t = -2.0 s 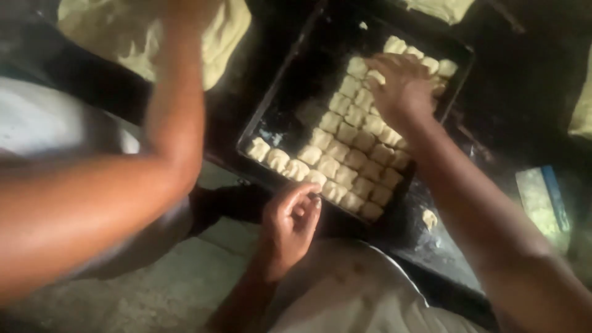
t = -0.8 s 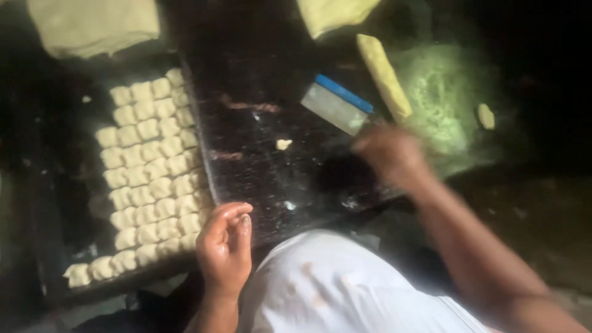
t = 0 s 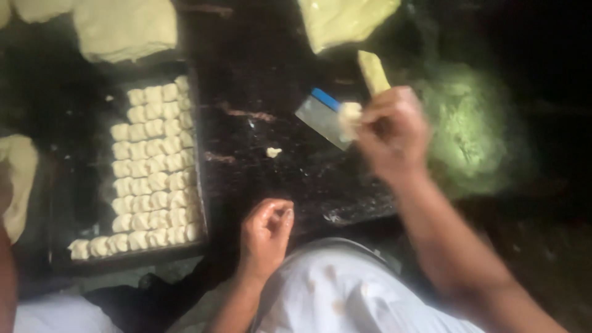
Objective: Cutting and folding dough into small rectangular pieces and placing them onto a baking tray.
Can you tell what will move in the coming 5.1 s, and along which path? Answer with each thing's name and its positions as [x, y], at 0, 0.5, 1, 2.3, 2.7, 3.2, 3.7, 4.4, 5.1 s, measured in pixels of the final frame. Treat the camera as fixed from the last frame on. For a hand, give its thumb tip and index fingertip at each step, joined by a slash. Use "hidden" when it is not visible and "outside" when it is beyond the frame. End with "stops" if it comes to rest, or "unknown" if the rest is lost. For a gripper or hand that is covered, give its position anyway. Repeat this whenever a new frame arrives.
metal dough scraper with blue handle: [322, 117] [322, 117] [322, 117] [322, 117] [322, 117] [322, 117] [322, 117] [311, 101] [408, 133]
long dough strip: [374, 74] [369, 92] [454, 114] [419, 138] [419, 137] [411, 138] [389, 147] [381, 145] hidden
small dough lump: [350, 118] [261, 124] stops
left hand: [290, 213]/[289, 206] [293, 210]/[290, 204] [408, 160]/[407, 138] [361, 158]/[359, 143] [360, 157]/[356, 152] [354, 159]/[343, 146] [317, 176]/[314, 173] [298, 179]/[292, 169] [298, 179]/[292, 177]
right hand: [354, 119]/[366, 118] [357, 60]/[358, 53] [446, 106]/[439, 77] [439, 146]/[444, 127] [416, 155]/[418, 136] [361, 180]/[366, 155] [324, 197]/[324, 173] [314, 117]/[329, 96] [407, 140]/[408, 135]

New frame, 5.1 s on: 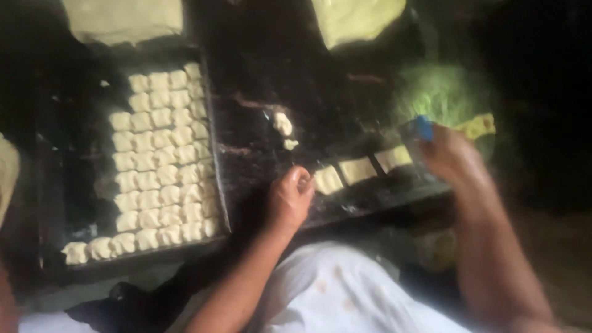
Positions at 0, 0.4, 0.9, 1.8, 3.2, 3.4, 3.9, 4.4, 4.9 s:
metal dough scraper with blue handle: [418, 137] [466, 119] [450, 80] [382, 105] stops
rectangular dough piece: [327, 180] [327, 180] [328, 173] [302, 191] [296, 201] [294, 211] [267, 197] [113, 121] hidden
left hand: [313, 181]/[307, 179] [308, 180]/[301, 179] [324, 179]/[321, 162] [303, 195]/[295, 173] [299, 205]/[303, 193] [287, 212]/[288, 198] [195, 239]/[158, 209] [116, 285]/[101, 270] [99, 292]/[92, 287]
right hand: [418, 144]/[417, 139] [462, 114]/[473, 107] [449, 77]/[458, 65] [316, 182]/[310, 163] [316, 224]/[307, 213] [304, 207]/[288, 205] [272, 185]/[265, 172] [99, 123]/[91, 114] [100, 107]/[105, 104]

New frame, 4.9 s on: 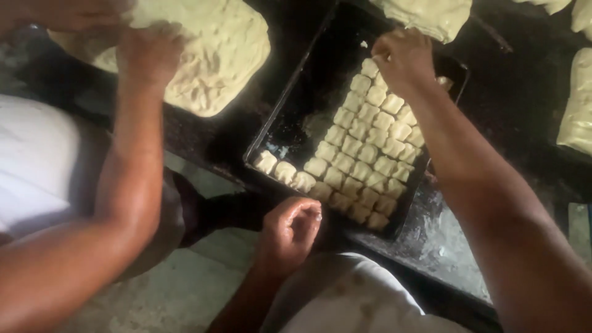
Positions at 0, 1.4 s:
left hand: [318, 212]/[316, 204] [469, 239]/[470, 240]
right hand: [377, 57]/[378, 57] [492, 254]/[487, 246]

